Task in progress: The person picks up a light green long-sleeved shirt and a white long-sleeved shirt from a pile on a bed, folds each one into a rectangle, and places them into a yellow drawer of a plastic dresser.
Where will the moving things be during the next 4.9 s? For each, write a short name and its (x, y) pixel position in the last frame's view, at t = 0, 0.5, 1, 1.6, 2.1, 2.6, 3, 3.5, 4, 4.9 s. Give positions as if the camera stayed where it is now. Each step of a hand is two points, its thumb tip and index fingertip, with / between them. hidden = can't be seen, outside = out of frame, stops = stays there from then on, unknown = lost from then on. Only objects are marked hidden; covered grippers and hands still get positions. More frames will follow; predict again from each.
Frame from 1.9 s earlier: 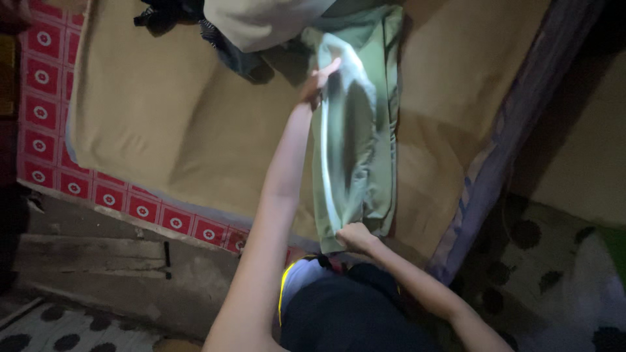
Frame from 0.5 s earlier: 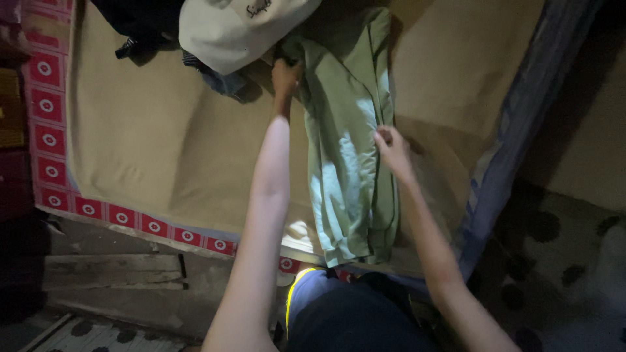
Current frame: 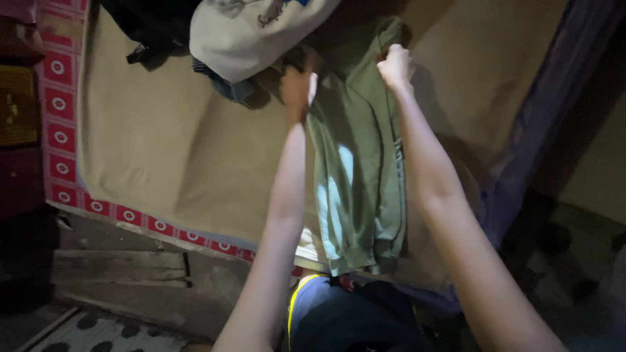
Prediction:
light green long-sleeved shirt: (356, 147) (358, 146) (356, 151) (361, 170) (359, 122) (355, 107) (354, 113) (364, 138) (341, 167) (337, 158)
left hand: (305, 64)/(295, 73) (321, 140)/(316, 136) (345, 231)/(341, 228) (325, 246)/(333, 235) (319, 141)/(321, 134) (304, 88)/(306, 87) (336, 142)/(325, 148) (333, 163)/(345, 149) (295, 162)/(291, 154) (315, 204)/(308, 206)
right hand: (378, 57)/(389, 54) (387, 134)/(408, 127) (380, 218)/(383, 211) (409, 235)/(400, 220) (409, 131)/(405, 124) (398, 74)/(395, 80) (379, 150)/(394, 125) (349, 218)/(336, 180) (377, 154)/(381, 146) (376, 174)/(372, 177)

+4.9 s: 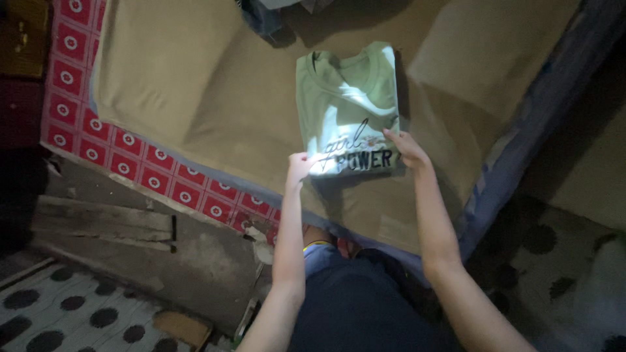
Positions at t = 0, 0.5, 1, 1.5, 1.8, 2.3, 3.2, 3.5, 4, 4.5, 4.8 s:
light green long-sleeved shirt: (349, 112) (349, 111) (349, 107) (348, 111) (347, 118) (351, 124) stops
left hand: (321, 156)/(313, 159) (302, 81)/(291, 68) (330, 101)/(324, 80) (317, 147)/(292, 141) (321, 166)/(317, 175) (312, 147)/(309, 151) (309, 126)/(301, 120) (319, 111)/(302, 108) (338, 122)/(317, 121) (313, 108)/(292, 111) (325, 150)/(313, 156)
right hand: (385, 132)/(380, 137) (393, 68)/(404, 53) (358, 100)/(364, 78) (370, 127)/(400, 110) (373, 153)/(383, 153) (381, 134)/(384, 132) (385, 113)/(390, 108) (383, 109)/(399, 99) (386, 125)/(409, 113) (383, 125)/(388, 123) (373, 148)/(370, 149)

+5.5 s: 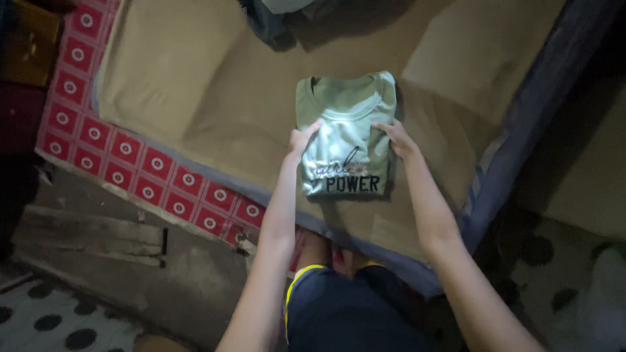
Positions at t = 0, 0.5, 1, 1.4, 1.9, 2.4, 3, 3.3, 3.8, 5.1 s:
light green long-sleeved shirt: (345, 135) (333, 77) (382, 77) (385, 78) (388, 73) (360, 137) (355, 148) (357, 143) (365, 122) (371, 93)
left hand: (318, 125)/(310, 128) (380, 93)/(351, 60) (354, 81)/(342, 58) (362, 39)/(350, 40) (348, 67)/(349, 64) (301, 210)/(307, 191) (317, 240)/(319, 221) (320, 228)/(330, 218) (307, 178)/(316, 173) (307, 114)/(311, 100)
right hand: (378, 119)/(375, 114) (385, 95)/(375, 86) (428, 101)/(427, 97) (416, 72)/(438, 62) (438, 96)/(437, 88) (363, 237)/(353, 226) (351, 254)/(342, 225) (351, 241)/(337, 225) (381, 198)/(374, 191) (402, 144)/(405, 133)

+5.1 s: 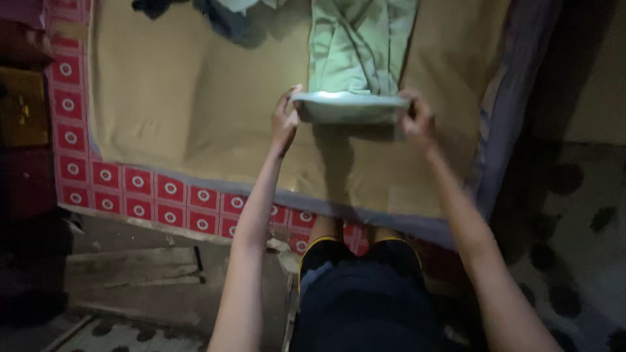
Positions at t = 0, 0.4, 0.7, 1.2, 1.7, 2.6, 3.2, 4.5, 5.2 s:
light green long-sleeved shirt: (354, 66) (365, 41) (365, 40) (369, 32) (387, 41) (341, 81) (343, 82) (367, 146) (368, 150)
left hand: (295, 105)/(296, 90) outside outside/(321, 2) (346, 20)/(326, 15) (311, 56)/(325, 55) (294, 83)/(289, 86) (318, 127)/(311, 137) (339, 160)/(342, 157) (336, 172)/(323, 165)
right hand: (398, 110)/(399, 98) (420, 2)/(420, 0) outside (388, 37)/(395, 34) (322, 80)/(335, 47) (375, 30)/(373, 37) (393, 90)/(393, 95) (398, 131)/(387, 135) (398, 148)/(408, 124)

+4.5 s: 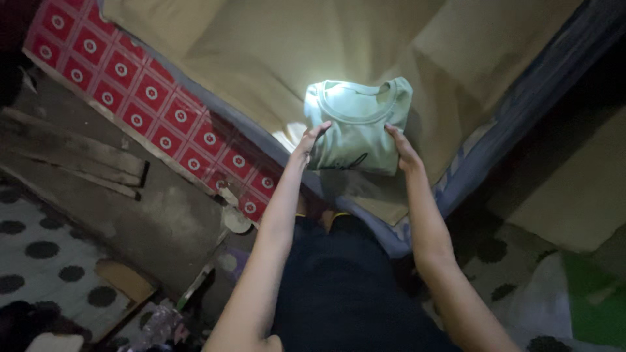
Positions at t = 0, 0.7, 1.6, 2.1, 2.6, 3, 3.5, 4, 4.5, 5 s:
light green long-sleeved shirt: (356, 127) (354, 134) (353, 143) (295, 157) (136, 165) (35, 115) outside outside outside outside
left hand: (327, 125)/(330, 128) (318, 139)/(310, 129) (331, 143)/(323, 146) (251, 170)/(270, 165) (105, 201)/(127, 185) (2, 154)/(33, 142) outside outside outside outside
right hand: (388, 126)/(377, 128) (380, 143)/(398, 129) (382, 151)/(381, 145) (332, 159)/(326, 150) (157, 148)/(166, 135) (42, 90)/(76, 81) outside outside outside outside

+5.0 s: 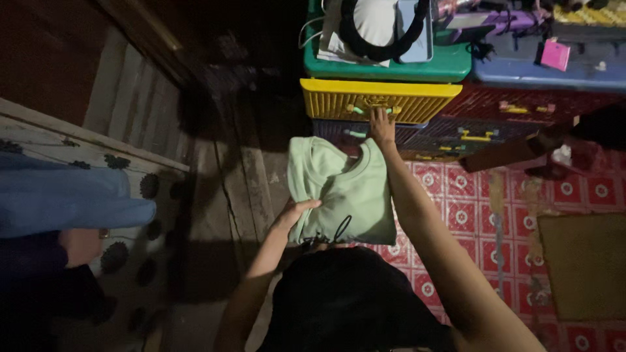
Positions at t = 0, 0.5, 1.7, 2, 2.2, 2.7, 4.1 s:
light green long-sleeved shirt: (342, 194) (346, 199) (355, 156) (356, 127) (354, 145) (352, 146) (352, 117)
yellow plastic drawer: (378, 102) (379, 122) (381, 128) (381, 128) (381, 128) (381, 128) (377, 115)
left hand: (316, 203)/(319, 192) (319, 207)/(324, 194) (334, 167)/(334, 152) (340, 138)/(331, 127) (338, 145)/(318, 117) (337, 146)/(337, 115) (289, 130)/(311, 131)
right hand: (369, 123)/(371, 105) (353, 201)/(353, 185) (402, 171)/(388, 166) (377, 144)/(378, 144) (370, 155)/(374, 158) (365, 150)/(390, 133) (462, 135)/(455, 133)

